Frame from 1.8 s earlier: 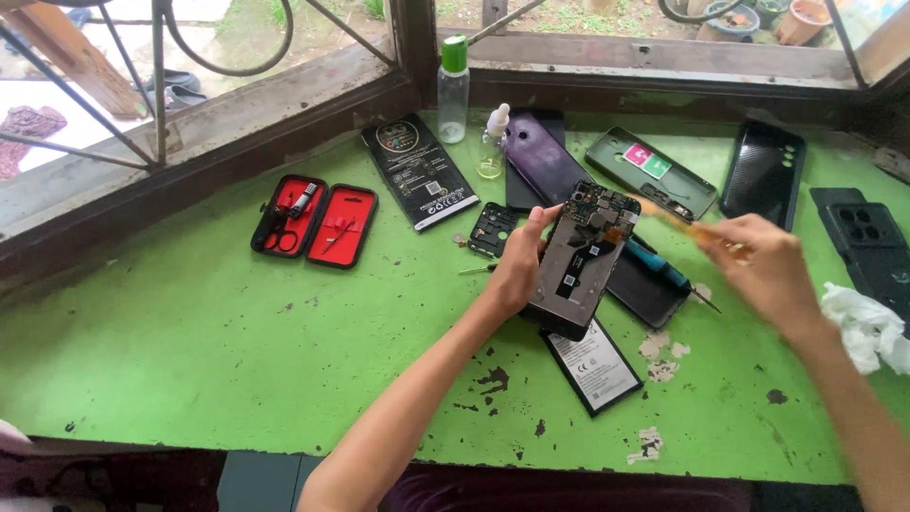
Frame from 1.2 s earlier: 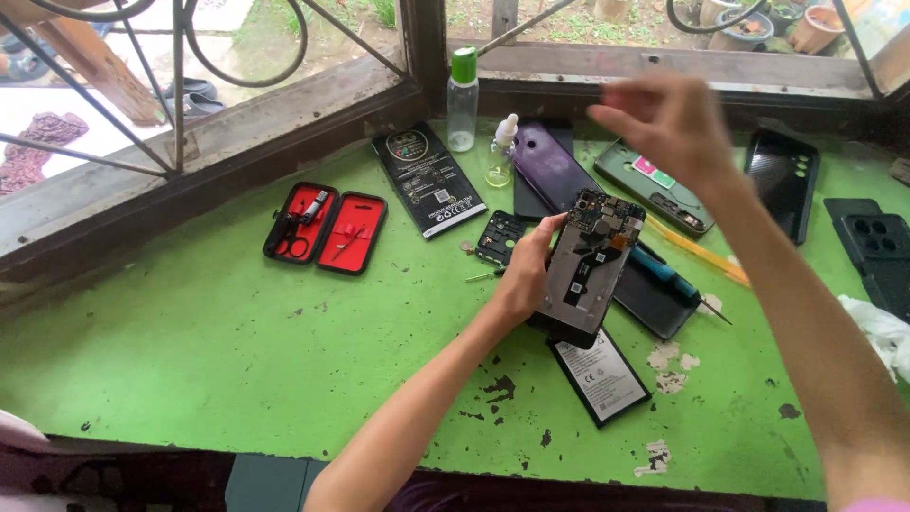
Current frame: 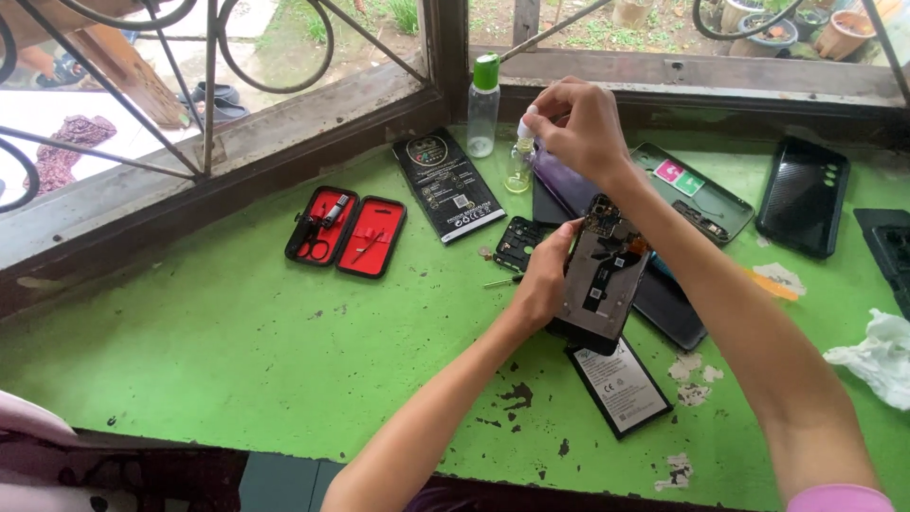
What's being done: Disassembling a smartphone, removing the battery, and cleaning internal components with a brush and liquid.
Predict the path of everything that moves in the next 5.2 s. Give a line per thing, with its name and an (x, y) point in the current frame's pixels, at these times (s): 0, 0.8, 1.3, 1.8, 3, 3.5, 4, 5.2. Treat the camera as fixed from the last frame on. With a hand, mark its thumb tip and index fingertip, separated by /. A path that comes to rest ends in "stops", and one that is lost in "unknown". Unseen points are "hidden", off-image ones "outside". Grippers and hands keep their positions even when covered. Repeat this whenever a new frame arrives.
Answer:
glass dropper with white cap: (526, 132) (525, 146) (523, 138) (583, 100) (653, 236) (655, 241) (696, 251) (685, 283)
left hand: (565, 224)/(590, 215) (565, 224)/(593, 217) (565, 221)/(599, 220) (561, 222)/(596, 221) (558, 228)/(593, 222) (555, 230)/(590, 224) (552, 227)/(586, 222) (546, 226)/(578, 222)
right hand: (523, 120)/(529, 116) (520, 132)/(523, 128) (515, 126)/(522, 123) (595, 80)/(602, 78) (659, 229)/(666, 223) (665, 235)/(676, 231) (708, 246)/(718, 244) (698, 274)/(712, 282)

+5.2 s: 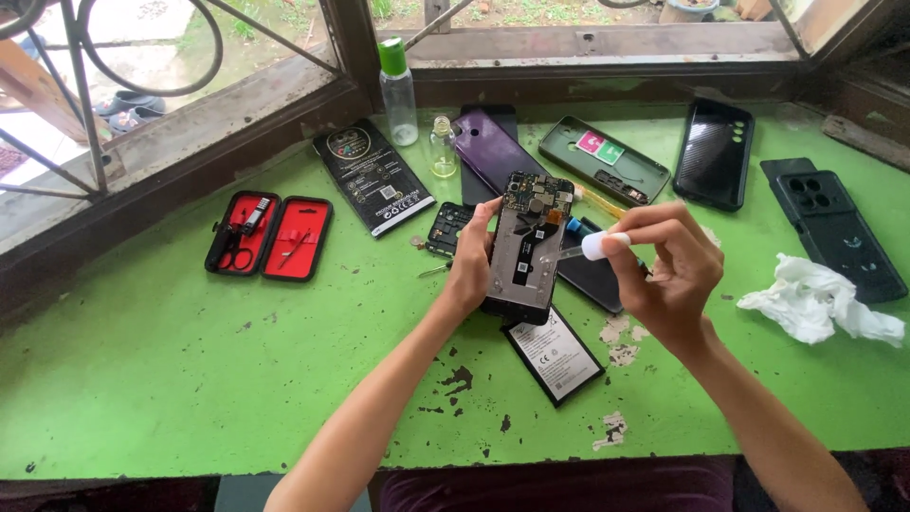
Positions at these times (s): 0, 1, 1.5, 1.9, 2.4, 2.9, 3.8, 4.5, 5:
opened smartphone with exposed circuit board: (528, 246) (527, 245) (526, 245) (527, 244) (525, 242) (548, 261) (520, 243) (521, 246) (531, 260)
orange toothbrush: (626, 218) (626, 218) (626, 218) (626, 218) (626, 218) (626, 218) (626, 218) (626, 218) (635, 234)
glass dropper with white cap: (589, 247) (544, 272) (543, 274) (574, 266) (596, 212) (554, 219) (675, 153) (620, 186) (627, 184)
left hand: (471, 206)/(504, 199) (468, 207)/(502, 200) (470, 205)/(507, 199) (469, 206)/(500, 198) (481, 200)/(502, 170) (568, 252)/(556, 221) (518, 223)/(526, 218) (472, 202)/(469, 182) (504, 214)/(526, 205)
right hand: (601, 238)/(615, 243) (557, 268)/(567, 274) (555, 268)/(561, 270) (583, 254)/(594, 261) (630, 208)/(621, 209) (580, 230)/(576, 227) (703, 154)/(693, 155) (643, 191)/(633, 202) (641, 184)/(638, 195)

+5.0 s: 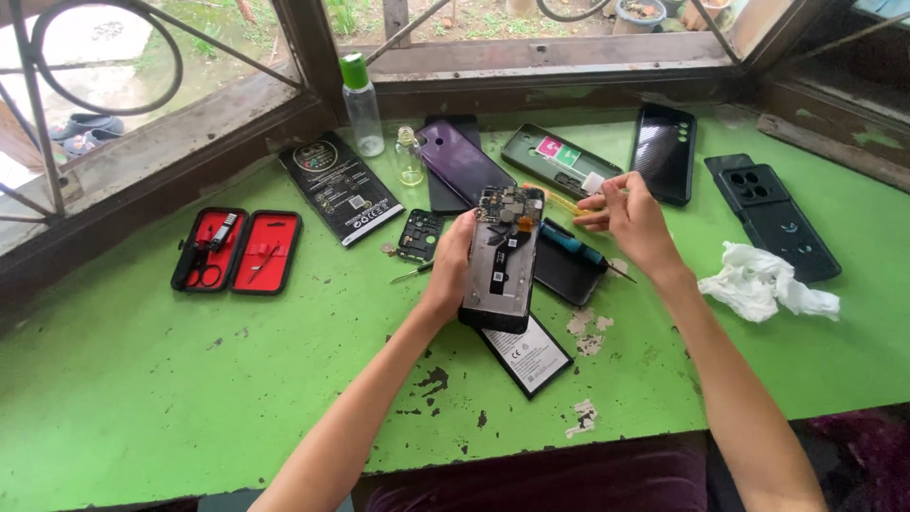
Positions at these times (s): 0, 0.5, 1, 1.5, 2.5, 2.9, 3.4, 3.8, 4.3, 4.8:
opened smartphone with exposed circuit board: (502, 257) (483, 235) (474, 235) (491, 259) (508, 270) (511, 271) (512, 269) (512, 268) (509, 266) (513, 274)
orange toothbrush: (584, 216) (583, 210) (595, 194) (546, 179) (529, 223) (514, 233) stops
glass dropper with white cap: (587, 181) (592, 183) (627, 150) (583, 155) (588, 134) (446, 84) (412, 100) (403, 133) (403, 132) (475, 92)
left hand: (472, 214)/(494, 205) (407, 202)/(490, 200) (398, 202)/(490, 201) (423, 213)/(530, 223) (472, 215)/(546, 238) (486, 219)/(549, 257) (488, 216)/(550, 254) (487, 213)/(549, 251) (486, 214)/(544, 249) (513, 236)/(548, 259)
right hand: (600, 180)/(598, 190) (601, 179)/(596, 193) (651, 159)/(628, 175) (598, 174)/(574, 185) (607, 152)/(603, 157) (449, 69)/(453, 64) (401, 86)/(410, 82) (390, 119)/(407, 125) (389, 123)/(401, 127) (485, 65)/(493, 73)

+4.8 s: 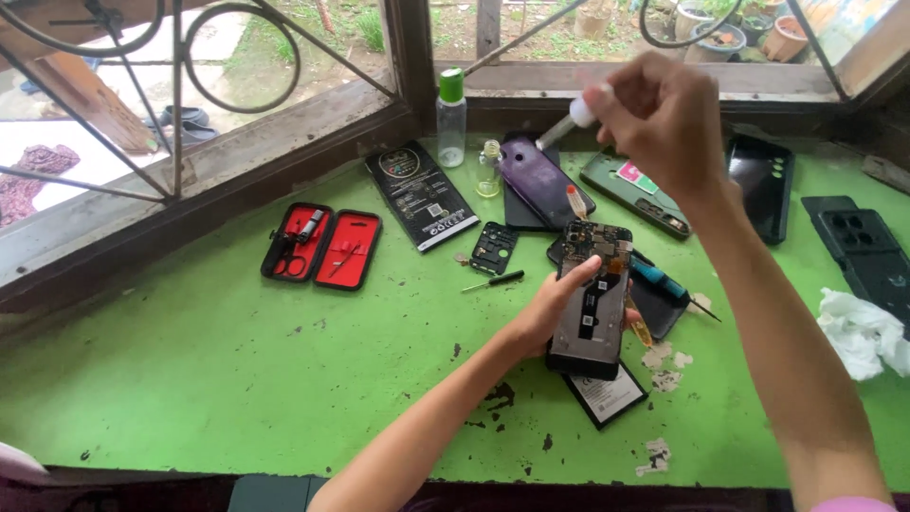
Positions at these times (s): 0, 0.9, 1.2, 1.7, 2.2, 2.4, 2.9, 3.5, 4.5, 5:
glass dropper with white cap: (576, 115) (605, 181) (610, 179) (607, 179) (609, 170) (607, 173) (606, 183) (501, 110) (490, 146) (490, 146)
left hand: (595, 261)/(627, 287) (627, 278)/(622, 305) (623, 290)/(631, 309) (627, 290)/(631, 310) (627, 289)/(637, 310) (626, 288)/(627, 313) (624, 287)/(632, 309) (617, 279)/(625, 301) (549, 237)/(619, 254) (545, 242)/(615, 255)
right hand: (591, 89)/(598, 98) (612, 164)/(613, 168) (612, 165)/(620, 164) (609, 161)/(621, 169) (610, 159)/(623, 156) (609, 162)/(622, 162) (608, 173)/(618, 172) (506, 97)/(509, 91) (584, 129)/(586, 127) (616, 257)/(603, 267)

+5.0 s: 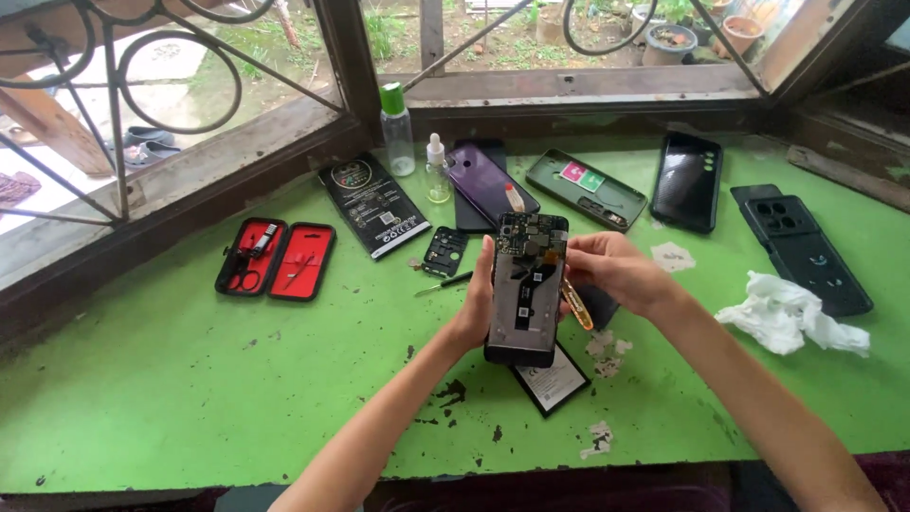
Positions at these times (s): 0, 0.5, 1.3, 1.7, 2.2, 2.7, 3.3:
opened smartphone with exposed circuit board: (526, 289) (510, 272) (476, 247) (473, 246) (475, 247) (482, 252) (510, 289)
orange toothbrush: (549, 257) (631, 159) (559, 280) (576, 276) (579, 277) (555, 292) (556, 279)
left hand: (488, 242)/(556, 251) (457, 221)/(534, 233) (433, 213)/(504, 210) (432, 210)/(496, 205) (435, 210)/(500, 207) (440, 221)/(505, 213) (496, 233)/(548, 269)
right hand: (557, 253)/(548, 263) (625, 187)/(624, 178) (571, 277)/(568, 283) (588, 274)/(586, 280) (589, 277)/(590, 285) (562, 294)/(561, 303) (576, 281)/(554, 273)

